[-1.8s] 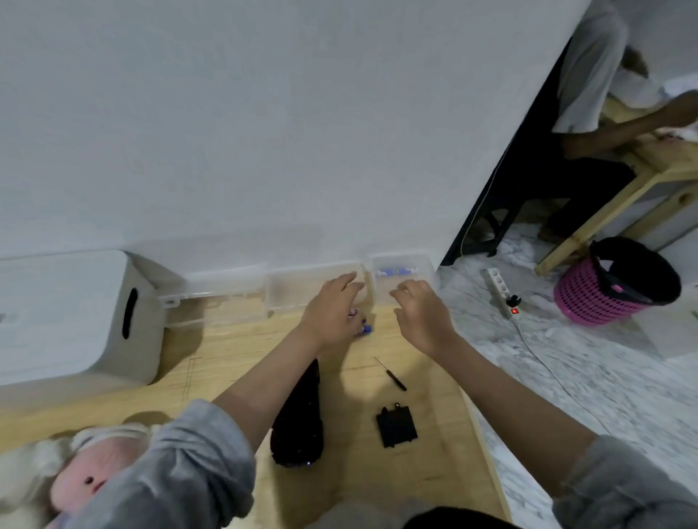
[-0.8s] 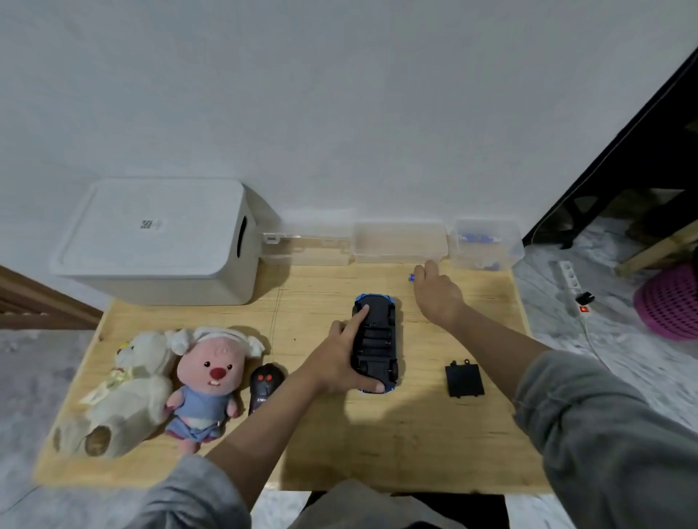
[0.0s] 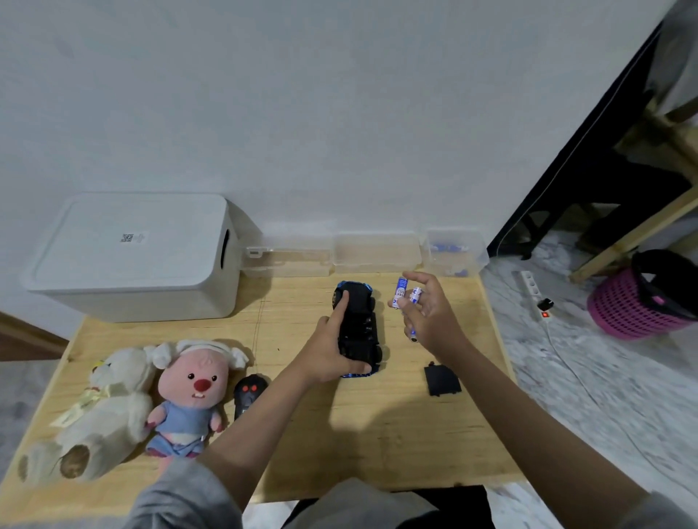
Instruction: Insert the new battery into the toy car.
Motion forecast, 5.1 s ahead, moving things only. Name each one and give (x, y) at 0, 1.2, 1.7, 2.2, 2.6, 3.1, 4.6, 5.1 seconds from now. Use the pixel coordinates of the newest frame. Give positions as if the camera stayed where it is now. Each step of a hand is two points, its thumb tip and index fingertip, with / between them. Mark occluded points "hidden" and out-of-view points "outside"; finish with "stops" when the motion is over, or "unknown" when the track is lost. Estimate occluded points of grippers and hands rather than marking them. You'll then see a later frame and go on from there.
blue toy car: (357, 328) (375, 284) (375, 268) (368, 267) (371, 273) (367, 275) (381, 306) (377, 299)
blue and white battery: (399, 292) (381, 270) (375, 258) (364, 261) (365, 264) (362, 265) (376, 283) (376, 286)
blue and white battery: (414, 297) (403, 255) (407, 249) (392, 254) (404, 244) (407, 248) (385, 294) (396, 293)
blue and white battery: (412, 329) (409, 266) (410, 261) hidden hidden hidden (420, 295) (430, 296)
left hand: (370, 369)/(345, 291) (396, 326)/(366, 248) (408, 316)/(365, 236) (409, 314)/(356, 238) (395, 320)/(356, 242) (389, 325)/(354, 241) (400, 348)/(380, 277) (397, 340)/(371, 268)
right hand: (400, 299)/(402, 277) (391, 252)/(398, 265) (389, 242)/(401, 260) (369, 249)/(386, 260) (368, 248)/(396, 261) (371, 260)/(389, 267) (381, 294)/(373, 270) (396, 296)/(391, 279)

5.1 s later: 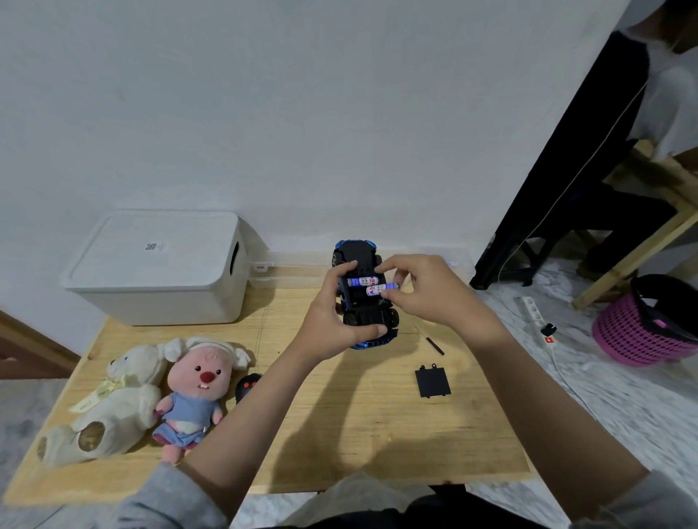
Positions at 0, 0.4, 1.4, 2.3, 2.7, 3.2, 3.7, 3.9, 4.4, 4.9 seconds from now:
blue toy car: (365, 294) (367, 289) (372, 273) (361, 268) (363, 263) (352, 237) (344, 236) (341, 238) (347, 285) (357, 338)
blue and white battery: (363, 281) (364, 276) hidden (358, 253) (359, 249) (350, 231) (342, 230) (339, 232) (344, 276) (356, 329)
blue and white battery: (382, 288) (383, 263) (369, 262) (361, 262) (361, 258) (354, 240) (347, 240) (344, 241) (347, 285) (358, 338)
blue and white battery: (410, 289) (417, 290) hidden (399, 255) (383, 250) (368, 244) (351, 248) (349, 250) (350, 294) (362, 348)
left hand: (382, 330)/(359, 266) (384, 323)/(361, 259) (385, 294)/(372, 246) (378, 292)/(356, 240) (380, 288)/(356, 236) (384, 281)/(344, 219) (363, 279)/(331, 219) (358, 282)/(330, 222) (355, 323)/(339, 267) (364, 377)/(352, 319)
right hand: (381, 291)/(377, 276) (386, 259)/(379, 245) (373, 265)/(357, 252) (391, 234)/(379, 228) (377, 254)/(388, 238) (366, 247)/(378, 239) (364, 243)/(363, 241) (360, 244)/(363, 244) (403, 303)/(397, 298) (422, 383)/(446, 375)

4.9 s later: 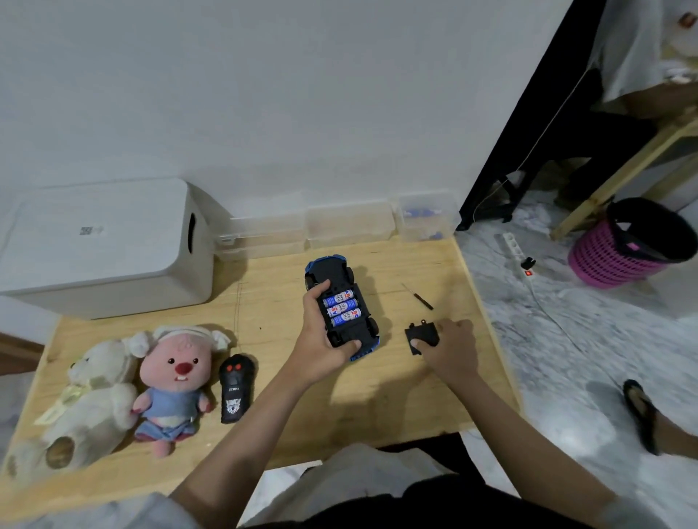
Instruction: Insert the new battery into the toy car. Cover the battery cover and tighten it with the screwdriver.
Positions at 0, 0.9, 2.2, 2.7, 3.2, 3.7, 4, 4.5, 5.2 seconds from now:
blue toy car: (341, 308) (357, 296) (353, 237) (354, 232) (345, 243) (341, 253) (337, 255) (336, 246) (342, 248)
blue and white battery: (339, 298) (351, 287) hidden hidden hidden hidden hidden hidden hidden
blue and white battery: (342, 308) (355, 297) hidden hidden hidden hidden hidden hidden hidden
blue and white battery: (347, 317) (360, 306) hidden hidden hidden hidden hidden hidden hidden
black battery cover: (422, 337) (380, 276) (353, 228) (353, 222) (345, 234) (341, 246) (336, 247) (335, 234) (342, 237)
small black screwdriver: (420, 299) (420, 299) (420, 299) (420, 299) (419, 295) (418, 292) (417, 288) (385, 200) (369, 199)
left hand: (353, 347)/(333, 288) (371, 335)/(346, 262) (363, 273)/(350, 203) (341, 223)/(347, 198) (329, 232)/(344, 203) (339, 245)/(337, 217) (336, 247)/(334, 219) (335, 237)/(331, 202) (344, 240)/(334, 203)
right hand: (412, 341)/(436, 329) (392, 271)/(396, 259) (365, 227)/(367, 211) (363, 223)/(366, 201) (361, 236)/(356, 223) (420, 294)/(422, 293) (418, 289)/(418, 295) (374, 227)/(380, 194) (369, 204)/(385, 178)

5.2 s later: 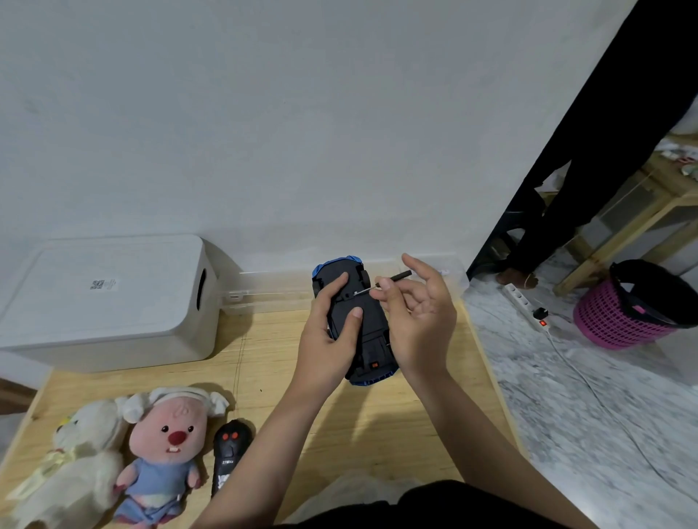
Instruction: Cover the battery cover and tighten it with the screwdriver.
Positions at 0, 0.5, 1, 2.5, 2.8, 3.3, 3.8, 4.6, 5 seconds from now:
blue toy car: (354, 321) (355, 322) (353, 322) (349, 319) (346, 319) (345, 323) (333, 326) stops
black battery cover: (358, 316) (358, 317) (357, 317) (352, 312) (348, 312) (347, 317) (335, 319) stops
small black screwdriver: (387, 281) (384, 278) (382, 277) (364, 273) (366, 276) (358, 275) (347, 282) (337, 286) (341, 282)
left hand: (357, 312)/(348, 275) (360, 312)/(351, 275) (358, 311)/(348, 275) (352, 307)/(342, 272) (347, 308)/(338, 271) (348, 313)/(340, 274) (336, 315)/(329, 276) stops
right hand: (384, 280)/(401, 257) (382, 279)/(399, 262) (381, 279)/(398, 260) (369, 275)/(378, 255) (372, 272)/(384, 251) (368, 271)/(376, 254) (357, 277)/(367, 259) (349, 274)/(362, 261) (351, 274)/(361, 260)

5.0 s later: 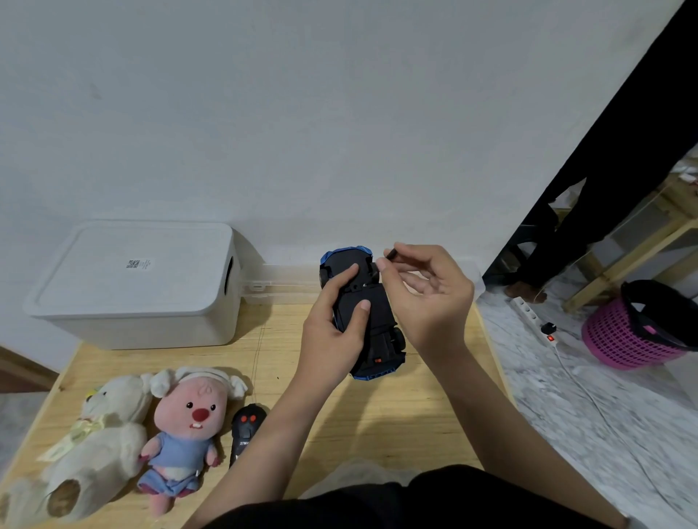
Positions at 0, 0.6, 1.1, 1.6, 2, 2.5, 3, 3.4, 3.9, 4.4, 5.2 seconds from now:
blue toy car: (362, 313) (367, 315) (369, 316) (368, 318) (369, 320) (371, 324) (373, 324) (374, 324) (357, 327) (349, 332) (340, 373)
black battery cover: (365, 308) (369, 311) (371, 311) (370, 312) (371, 316) (373, 320) (374, 320) (374, 319) (358, 319) hidden hidden
small black screwdriver: (384, 263) (391, 269) (394, 268) (392, 269) (388, 270) (389, 273) (394, 272) (414, 270) (420, 278) (416, 295) (415, 318)
left hand: (365, 303)/(360, 265) (370, 305)/(365, 268) (372, 307)/(367, 269) (367, 309)/(367, 270) (381, 307)/(370, 275) (383, 312)/(372, 280) (381, 314)/(373, 280) (370, 322)/(355, 261) (355, 319)/(361, 312) (358, 323)/(335, 287) (368, 349)/(331, 323)
right hand: (384, 263)/(395, 249) (393, 263)/(405, 247) (397, 262)/(407, 248) (392, 264)/(406, 244) (386, 269)/(399, 254) (390, 274)/(395, 254) (397, 275)/(398, 255) (429, 263)/(447, 263) (423, 289)/(414, 281) (415, 298)/(407, 293) (415, 323)/(405, 318)

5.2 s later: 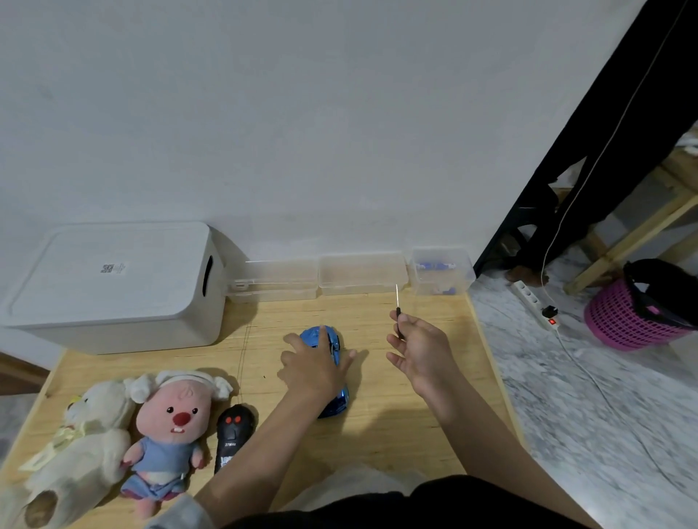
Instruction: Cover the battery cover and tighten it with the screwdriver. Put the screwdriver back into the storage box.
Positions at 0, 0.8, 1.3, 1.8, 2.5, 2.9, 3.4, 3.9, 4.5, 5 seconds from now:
small black screwdriver: (398, 314) (316, 266) (306, 270) (294, 283) hidden hidden hidden hidden hidden hidden
white bin lid with QR sticker: (112, 269) (112, 269) (112, 269) (112, 269) (112, 269) (112, 269) (112, 269) (115, 270) (103, 257) (286, 308)
left hand: (353, 346)/(317, 320) (269, 297)/(259, 266) (270, 301)/(254, 254) (263, 297)/(254, 252) (265, 306)/(265, 294) (265, 304)/(265, 276) (150, 310)/(123, 285) (79, 303)/(14, 269) (71, 305)/outside (268, 362)/(209, 308)
right hand: (398, 319)/(387, 314) (315, 270)/(305, 270) (302, 268)/(297, 268) (298, 277)/(295, 279) (319, 298)/(300, 289) (310, 292)/(290, 281) (200, 282)/(204, 269) (149, 270)/(197, 262) (149, 262)/(200, 237) (326, 321)/(358, 292)

